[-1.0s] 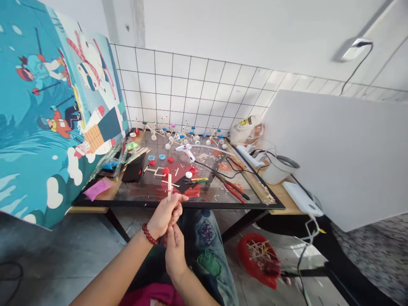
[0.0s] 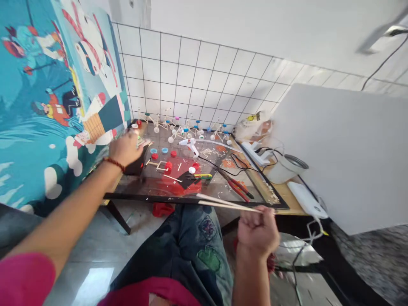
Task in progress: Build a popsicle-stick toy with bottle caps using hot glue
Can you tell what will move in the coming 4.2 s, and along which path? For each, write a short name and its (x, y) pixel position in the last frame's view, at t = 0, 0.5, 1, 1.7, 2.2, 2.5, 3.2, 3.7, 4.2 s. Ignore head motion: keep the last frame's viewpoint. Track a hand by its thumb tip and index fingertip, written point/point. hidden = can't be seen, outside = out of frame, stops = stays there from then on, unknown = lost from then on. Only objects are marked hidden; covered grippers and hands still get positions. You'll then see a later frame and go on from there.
red-handled pliers: (235, 184) (235, 184) (235, 184) (235, 184) (235, 184) (235, 184) (233, 180) (213, 171) (210, 179)
long wooden stick: (226, 206) (190, 199) (151, 170) (171, 187) (170, 173) (147, 166) stops
long wooden stick: (228, 203) (193, 205) (153, 173) (174, 190) (181, 187) (187, 183) (188, 153) (189, 160) (181, 148)
short wooden stick: (172, 178) (172, 178) (172, 177) (185, 167) (185, 167) (185, 167) hidden hidden hidden
left hand: (144, 148)/(138, 138) (192, 215)/(198, 216) (149, 185)/(157, 184) (171, 202)/(177, 206) (158, 179)/(160, 176) (177, 188)/(180, 183) (189, 156)/(192, 160) (189, 162)/(193, 166) (180, 152)/(186, 155)
right hand: (267, 205)/(256, 211) (201, 188)/(195, 196) (181, 179)/(180, 182) (174, 185)/(172, 193) (196, 175)/(197, 179) (193, 176)/(195, 181) (234, 185)/(237, 188) (219, 176)/(212, 181) (210, 190)/(204, 177)

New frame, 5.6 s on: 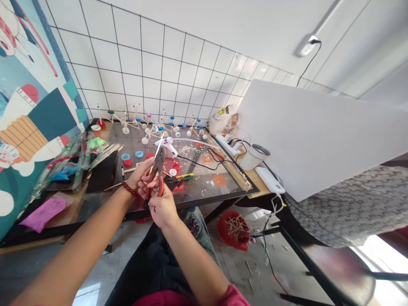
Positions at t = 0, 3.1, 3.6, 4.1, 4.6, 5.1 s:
red-handled pliers: (157, 173) hidden (147, 169) (147, 168) (147, 168) (176, 161)
long wooden stick: (156, 156) (145, 158) (140, 148) (138, 149) (140, 148) (152, 154)
left hand: (157, 159)/(160, 166) (140, 158)/(143, 147) (136, 154)/(148, 150) (136, 152)/(145, 162) (136, 150)/(146, 162) (155, 158)/(161, 163)

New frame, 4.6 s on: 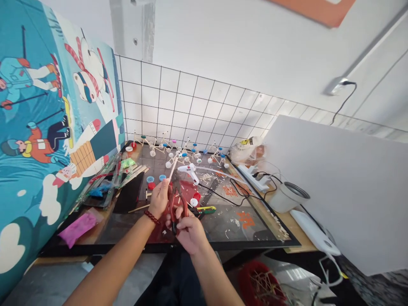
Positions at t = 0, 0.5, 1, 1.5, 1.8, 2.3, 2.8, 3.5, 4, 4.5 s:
red-handled pliers: (178, 201) (206, 196) (219, 203) (211, 207) (206, 210) (202, 210) (203, 218) stops
long wooden stick: (170, 176) (178, 182) (178, 191) (181, 202) (183, 205) (184, 205) (183, 210) (188, 207) stops
left hand: (168, 179)/(172, 190) (181, 187)/(185, 192) (183, 194)/(188, 196) (185, 199)/(191, 205) (189, 202)/(195, 209) (190, 202)/(196, 210) (188, 193)/(188, 216) (195, 204)/(194, 211) (197, 204)/(189, 214) (196, 204)/(195, 220)
right hand: (179, 230)/(179, 220) (215, 225)/(203, 203) (232, 232)/(218, 217) (226, 233)/(210, 218) (221, 236)/(205, 221) (219, 239)/(203, 224) (217, 244)/(204, 236) (223, 246)/(207, 233) (219, 242)/(208, 236) (223, 243)/(208, 239)

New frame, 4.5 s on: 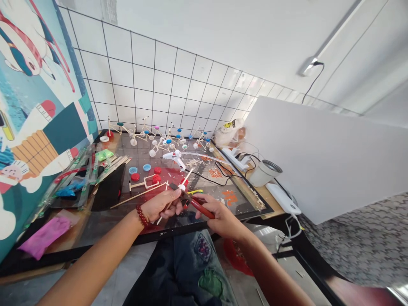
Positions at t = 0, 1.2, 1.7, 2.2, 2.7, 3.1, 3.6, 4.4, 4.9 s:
long wooden stick: (175, 196) (169, 202) stops
left hand: (183, 190)/(183, 205) (184, 193)/(190, 198) stops
right hand: (210, 223)/(196, 221) (198, 213)/(192, 199) (196, 217)/(193, 199) stops

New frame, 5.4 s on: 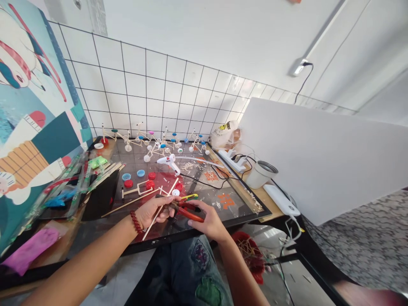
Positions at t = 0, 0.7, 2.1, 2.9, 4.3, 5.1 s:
red-handled pliers: (187, 212) (187, 212) (184, 211) (187, 210) (184, 210) (201, 199)
long wooden stick: (161, 208) (160, 209) (160, 207) (176, 201) (166, 214) (136, 244)
left hand: (176, 197)/(181, 201) (175, 197)/(181, 201) (175, 198)/(182, 201) (192, 221)/(182, 221) (178, 198)/(179, 215) (148, 212)/(158, 214)
right hand: (189, 223)/(187, 203) (190, 222)/(186, 204) (192, 224)/(186, 207) (198, 226)/(190, 214) (193, 220)/(189, 219) (198, 209)/(201, 203)

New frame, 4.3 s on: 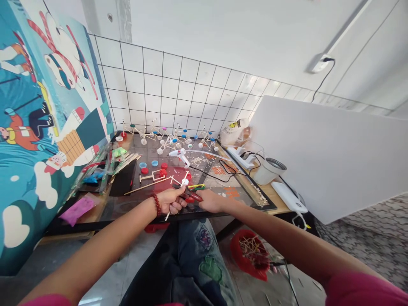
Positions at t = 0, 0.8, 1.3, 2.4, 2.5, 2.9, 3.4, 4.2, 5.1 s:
red-handled pliers: (193, 196) (208, 188) (218, 185) stops
long wooden stick: (177, 196) (154, 213) (164, 194) (165, 189) stops
short wooden stick: (176, 181) (176, 181) (176, 181) (176, 181) (176, 181) (176, 181) (175, 176) (172, 168) (170, 166)
short wooden stick: hidden hidden hidden hidden hidden (169, 157) (176, 164) (165, 169) (168, 165)
left hand: (188, 184)/(188, 199) (163, 190)/(171, 194) (162, 197)/(168, 197) (153, 162)/(150, 156) (153, 160)/(149, 153) (171, 153)/(166, 142) (180, 160)/(179, 154) (169, 160)/(167, 161) (173, 164)/(172, 162)
right hand: (200, 205)/(197, 204) (205, 196)/(208, 191) (215, 193)/(223, 191) (223, 181)/(226, 179) (223, 181)/(226, 179) (222, 179)/(223, 174) (176, 170)/(175, 173) (172, 161)/(173, 164) (164, 179)/(173, 151)

